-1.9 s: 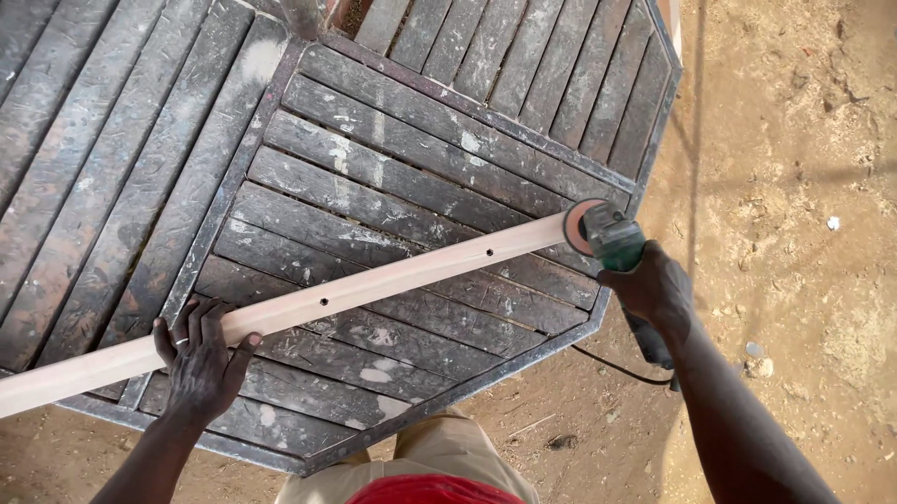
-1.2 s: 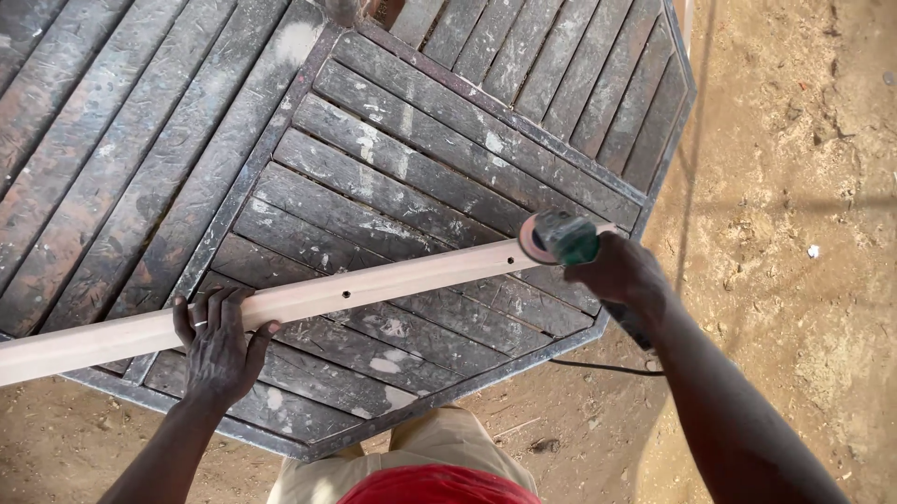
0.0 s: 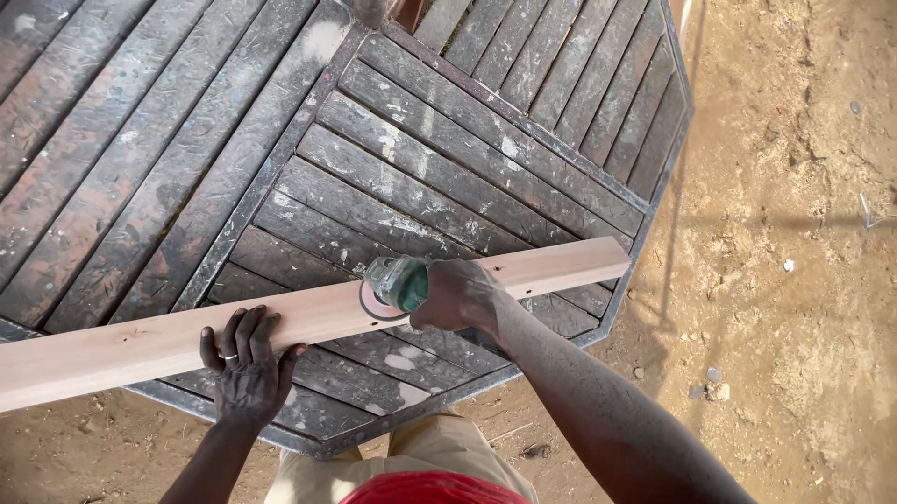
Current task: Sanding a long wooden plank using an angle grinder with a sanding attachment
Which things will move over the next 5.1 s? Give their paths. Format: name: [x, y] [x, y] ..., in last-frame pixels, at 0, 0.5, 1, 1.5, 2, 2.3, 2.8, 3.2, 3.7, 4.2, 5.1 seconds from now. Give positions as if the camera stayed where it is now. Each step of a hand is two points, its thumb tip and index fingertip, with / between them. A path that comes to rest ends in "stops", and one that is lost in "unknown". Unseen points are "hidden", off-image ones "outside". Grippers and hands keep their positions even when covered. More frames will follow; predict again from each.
long pale wooden plank: [315, 315] [323, 306] [307, 295] [194, 317] [136, 332] [196, 320] [213, 318] [214, 310] [226, 306] [276, 295] [157, 325]
green angle grinder with sanding disc: [413, 287] [689, 265] [644, 265] [383, 297] [142, 369] [438, 292] [509, 268] [263, 329] [378, 286] [555, 208] [357, 303]
left hand: [302, 346]/[274, 318] [297, 338]/[271, 306] [289, 321]/[266, 290] outside outside outside outside outside outside outside outside
right hand: [421, 324]/[442, 300] [660, 286]/[691, 289] [618, 289]/[640, 294] [366, 337]/[391, 319] [133, 412]/[184, 361] [416, 331]/[446, 323] [485, 299]/[515, 298] [253, 369]/[290, 323] [365, 316]/[400, 282] [528, 234]/[557, 214] [328, 337]/[374, 309]

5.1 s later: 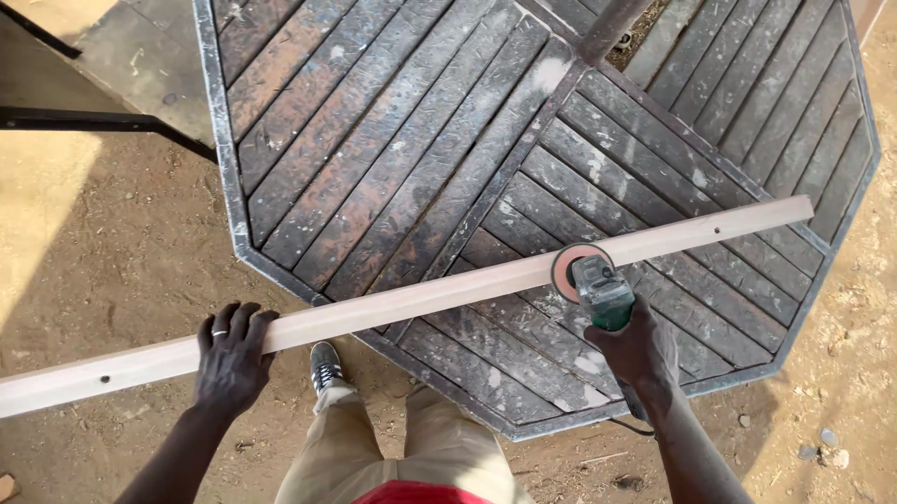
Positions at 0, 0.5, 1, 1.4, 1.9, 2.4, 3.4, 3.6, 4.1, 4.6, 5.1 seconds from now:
long pale wooden plank: [406, 302] [334, 321] [366, 311] [388, 304] [390, 305] [389, 304] [402, 301] [387, 307] [360, 315] [369, 310] [375, 310]
green angle grinder with sanding disc: [608, 307] [378, 373] [518, 348] [519, 339] [469, 338] [479, 332] [391, 370] [461, 346] [267, 389] [405, 373] [463, 363]
left hand: [275, 354]/[273, 317] [127, 392]/[121, 338] [199, 377]/[181, 332] [206, 374]/[183, 340] [206, 374]/[182, 346] [208, 374]/[181, 347] [207, 375]/[182, 345] [209, 374]/[183, 344] [159, 389]/[144, 343] [77, 406]/[66, 372] [72, 407]/[65, 372]
right hand: [584, 333]/[617, 314] [372, 399]/[402, 361] [482, 373]/[509, 356] [488, 361]/[515, 342] [456, 365]/[480, 337] [462, 362]/[478, 337] [387, 402]/[417, 366] [432, 375]/[458, 353] [246, 426]/[295, 382] [363, 399]/[400, 383] [423, 383]/[451, 371]

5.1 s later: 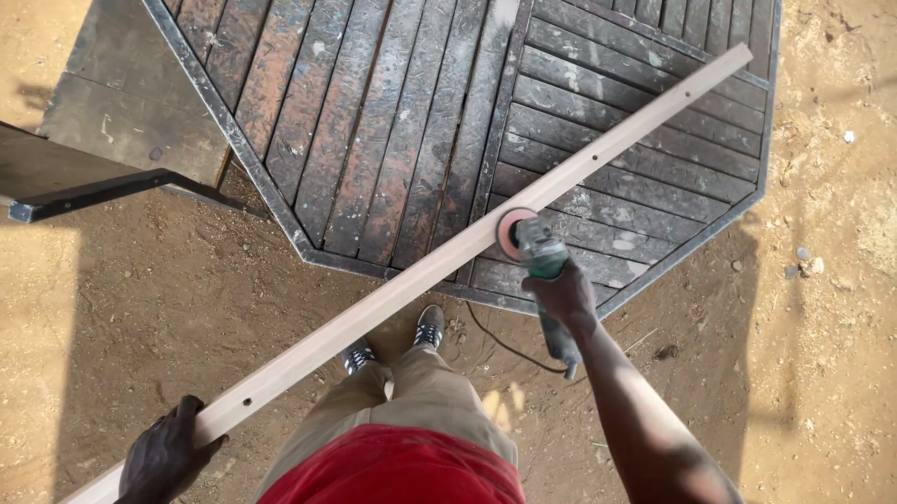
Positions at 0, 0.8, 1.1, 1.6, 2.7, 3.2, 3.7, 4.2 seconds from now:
long pale wooden plank: [435, 267] [440, 255] [443, 254] [410, 283] [434, 274] [500, 247] [531, 226] [541, 221]
green angle grinder with sanding disc: [547, 262] [554, 247] [584, 220] [467, 295] [460, 308] [393, 358] [373, 399] [523, 308]
left hand: [224, 440]/[202, 415] [202, 448]/[198, 398] [205, 446]/[201, 415] [224, 438]/[203, 405] [0, 483]/[72, 478] [144, 397]/[210, 396] [204, 414]/[212, 398] [206, 411]/[215, 399]
right hand: [523, 289]/[537, 275] [537, 269]/[553, 245] [561, 245]/[573, 230] [456, 328]/[474, 299] [431, 338]/[449, 327] [376, 390]/[400, 359] [364, 434]/[389, 391] [496, 335]/[506, 326]

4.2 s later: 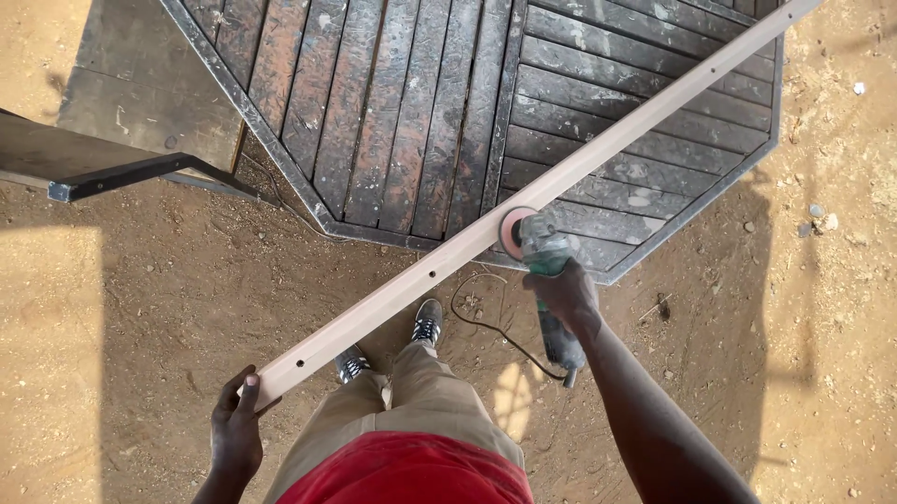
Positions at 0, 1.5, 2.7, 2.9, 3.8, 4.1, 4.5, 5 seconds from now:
long pale wooden plank: [561, 178] [567, 173] [561, 177] [553, 183] [559, 179] [558, 183] [533, 200] [535, 194]
green angle grinder with sanding disc: [549, 262] [607, 219] [543, 257] [625, 197] [574, 235] [438, 342] [485, 304] [419, 350]
right hand: [524, 289]/[533, 282] [584, 243]/[593, 234] [540, 282]/[547, 252] [601, 223]/[604, 219] [551, 266]/[562, 258] [434, 374]/[444, 338] [459, 340]/[488, 312] [409, 385]/[427, 348]

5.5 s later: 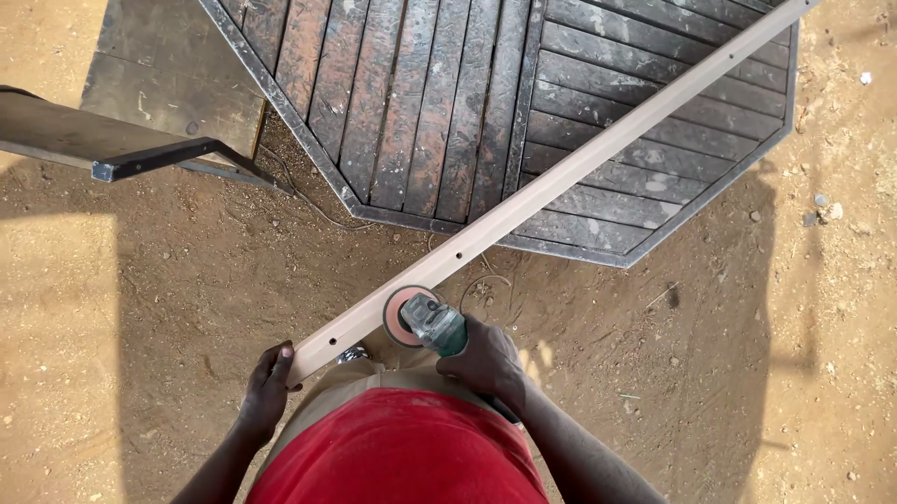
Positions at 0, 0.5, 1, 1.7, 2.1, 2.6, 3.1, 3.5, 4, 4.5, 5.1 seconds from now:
long pale wooden plank: [568, 172] [572, 170] [570, 171] [559, 179] [546, 188] [536, 198] [535, 198] [539, 195] [563, 177] [578, 167] [578, 164]
green angle grinder with sanding disc: [446, 332] [464, 322] [549, 250] [550, 246] [367, 384] [436, 343] [502, 302] [417, 356] [539, 259] [581, 230] [536, 265]
left hand: [285, 351]/[296, 348] [285, 350]/[291, 344] [284, 351]/[294, 347] [246, 348]/[281, 344] [209, 350]/[273, 344] [218, 340]/[277, 344] [226, 348]/[280, 350] [256, 345]/[285, 349] [299, 349]/[282, 349] [299, 348]/[282, 352] [290, 354]/[283, 351]
right hand: [447, 364]/[455, 323] [462, 352]/[475, 322] [523, 280]/[537, 272] [523, 274]/[535, 269] [374, 412]/[390, 372] [417, 377]/[450, 346] [477, 333]/[510, 312] [412, 383]/[436, 345] [521, 294]/[546, 269] [562, 261]/[585, 241] [531, 297]/[539, 276]

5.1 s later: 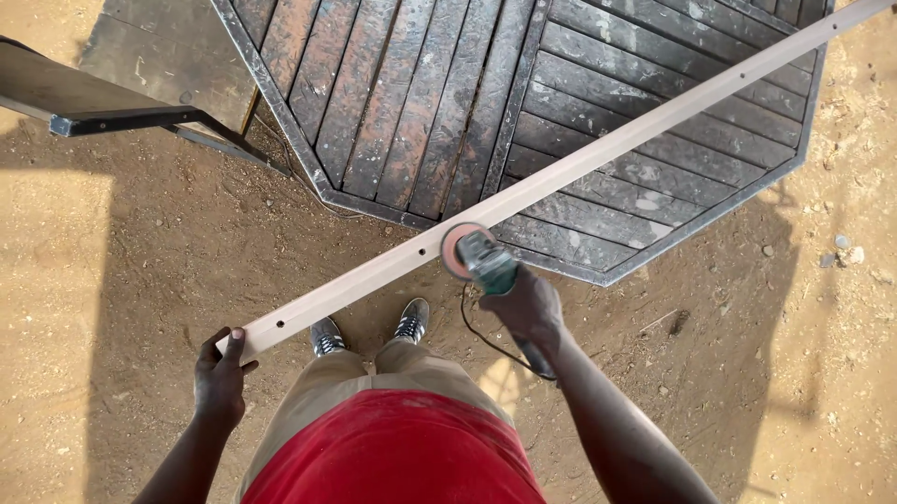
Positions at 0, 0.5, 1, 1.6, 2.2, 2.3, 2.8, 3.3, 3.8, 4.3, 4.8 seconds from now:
long pale wooden plank: [561, 174] [568, 170] [568, 169] [556, 178] [520, 197] [520, 197] [520, 197] [520, 197] [520, 197] [520, 197] [526, 193]
green angle grinder with sanding disc: [495, 272] [423, 322] [560, 216] [531, 228] [314, 350] [276, 377] [370, 336] [243, 392] [332, 372] [356, 394] [377, 364]
left hand: [235, 333]/[232, 329] [236, 334]/[233, 331] [237, 333]/[232, 329] [237, 335]/[232, 330] [161, 341]/[205, 334] [139, 350]/[187, 342] [123, 388]/[172, 384] [50, 386]/[125, 370] [82, 395]/[147, 387] [141, 349]/[171, 348] [263, 366]/[250, 321]
right hand: [484, 304]/[498, 283] [433, 351]/[446, 319] [540, 249]/[547, 243] [513, 260]/[521, 247] [295, 387]/[339, 337] [264, 414]/[305, 362] [330, 370]/[379, 344] [224, 429]/[277, 385] [296, 407]/[343, 375] [325, 426]/[374, 398] [351, 395]/[393, 369]

